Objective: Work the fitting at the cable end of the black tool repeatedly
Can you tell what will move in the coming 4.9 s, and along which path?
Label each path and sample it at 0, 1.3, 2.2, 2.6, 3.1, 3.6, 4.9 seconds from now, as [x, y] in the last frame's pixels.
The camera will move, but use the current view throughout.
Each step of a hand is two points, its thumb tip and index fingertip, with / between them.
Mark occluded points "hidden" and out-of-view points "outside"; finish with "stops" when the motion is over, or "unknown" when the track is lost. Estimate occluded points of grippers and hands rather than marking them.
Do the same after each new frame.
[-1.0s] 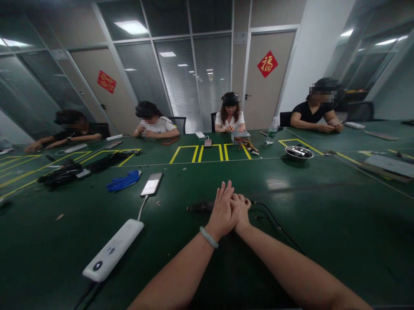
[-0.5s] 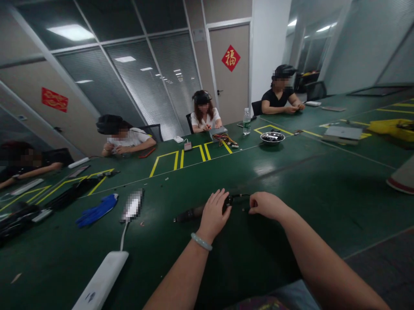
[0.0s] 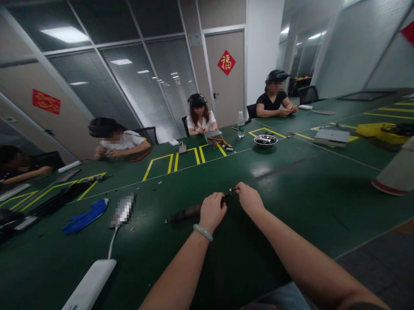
left hand: [224, 203]/[225, 198] [225, 200]/[225, 199] [225, 200]/[224, 199] [225, 200]/[224, 199] [225, 199]/[224, 199] [225, 199]/[224, 199] [222, 201]/[225, 190]
right hand: [239, 189]/[238, 189] [233, 197]/[233, 196] [232, 197]/[231, 197] [232, 197]/[231, 197] [232, 197]/[231, 197] [231, 197]/[231, 197] [230, 195]/[228, 194]

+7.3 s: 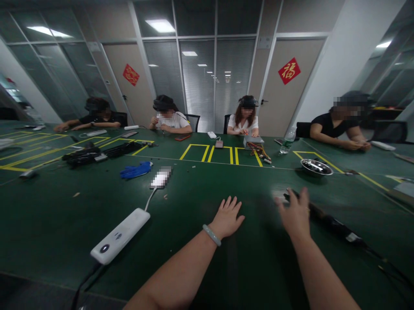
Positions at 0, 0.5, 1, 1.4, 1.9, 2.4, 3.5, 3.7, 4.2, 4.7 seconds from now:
black corded electric screwdriver: [321, 214] [319, 214] [276, 211] [233, 209] [225, 208] stops
left hand: [244, 217]/[242, 203] [245, 217]/[242, 203] [247, 218]/[243, 197] [253, 225]/[254, 201] [249, 220]/[251, 207] [254, 219]/[256, 215] stops
right hand: [278, 201]/[288, 191] [345, 217]/[352, 226] unknown

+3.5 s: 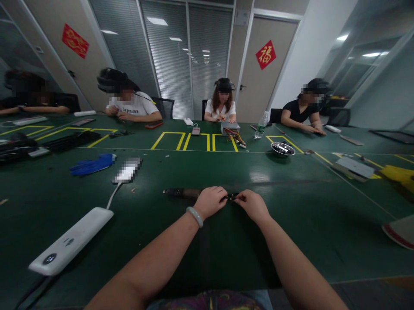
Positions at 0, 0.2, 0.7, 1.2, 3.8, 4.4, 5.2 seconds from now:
black corded electric screwdriver: [197, 194] [196, 193] [197, 194] [195, 195] [294, 197] stops
left hand: [227, 200]/[227, 198] [226, 200]/[226, 199] [226, 200]/[225, 199] [226, 200]/[227, 199] [210, 201]/[207, 188] [211, 213]/[216, 195] [214, 207]/[216, 193]

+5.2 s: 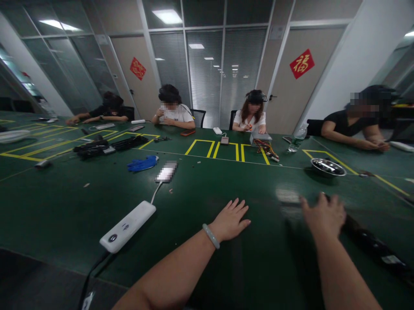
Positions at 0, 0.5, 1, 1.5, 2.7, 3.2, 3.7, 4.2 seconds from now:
black corded electric screwdriver: [357, 231] [358, 230] [295, 200] [234, 210] stops
left hand: [249, 223]/[250, 207] [250, 224]/[251, 207] [254, 219]/[253, 195] [254, 219]/[260, 201] [268, 219]/[267, 214] unknown
right hand: [302, 199]/[319, 195] [355, 230]/[376, 239] [296, 207]/[302, 202] [247, 219]/[243, 207] [280, 213]/[277, 212] [277, 218]/[276, 217] [277, 218]/[276, 218] [276, 216]/[272, 217]

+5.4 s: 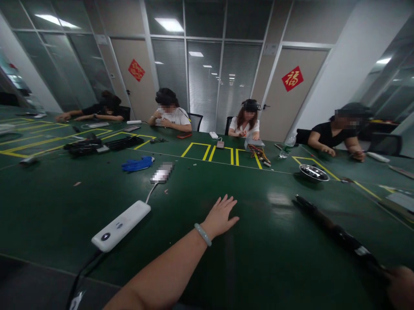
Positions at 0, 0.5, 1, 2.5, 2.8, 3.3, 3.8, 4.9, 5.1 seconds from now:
black corded electric screwdriver: hidden hidden [329, 227] hidden [300, 210] [236, 214] [228, 208] stops

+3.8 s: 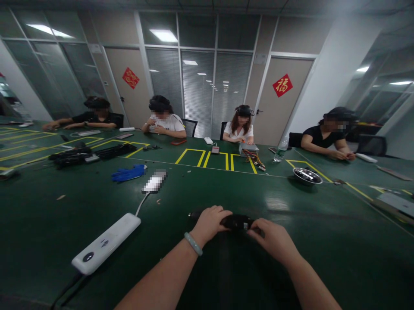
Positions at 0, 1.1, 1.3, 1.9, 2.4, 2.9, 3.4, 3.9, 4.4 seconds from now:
black corded electric screwdriver: [220, 220] [222, 222] [222, 221] [225, 222] [218, 216] [221, 214] [220, 210] stops
left hand: [230, 229]/[231, 214] [236, 234]/[234, 214] [236, 232]/[233, 211] [233, 229]/[235, 215] [221, 221]/[224, 208] [230, 227]/[231, 206] [242, 217]/[245, 213] [243, 216]/[243, 213] [245, 216]/[243, 213]
right hand: [252, 230]/[253, 230] [275, 233]/[274, 232] [267, 216]/[270, 216] [273, 231]/[271, 231] [267, 210]/[265, 206] [258, 220]/[255, 219] [257, 219]/[253, 219] stops

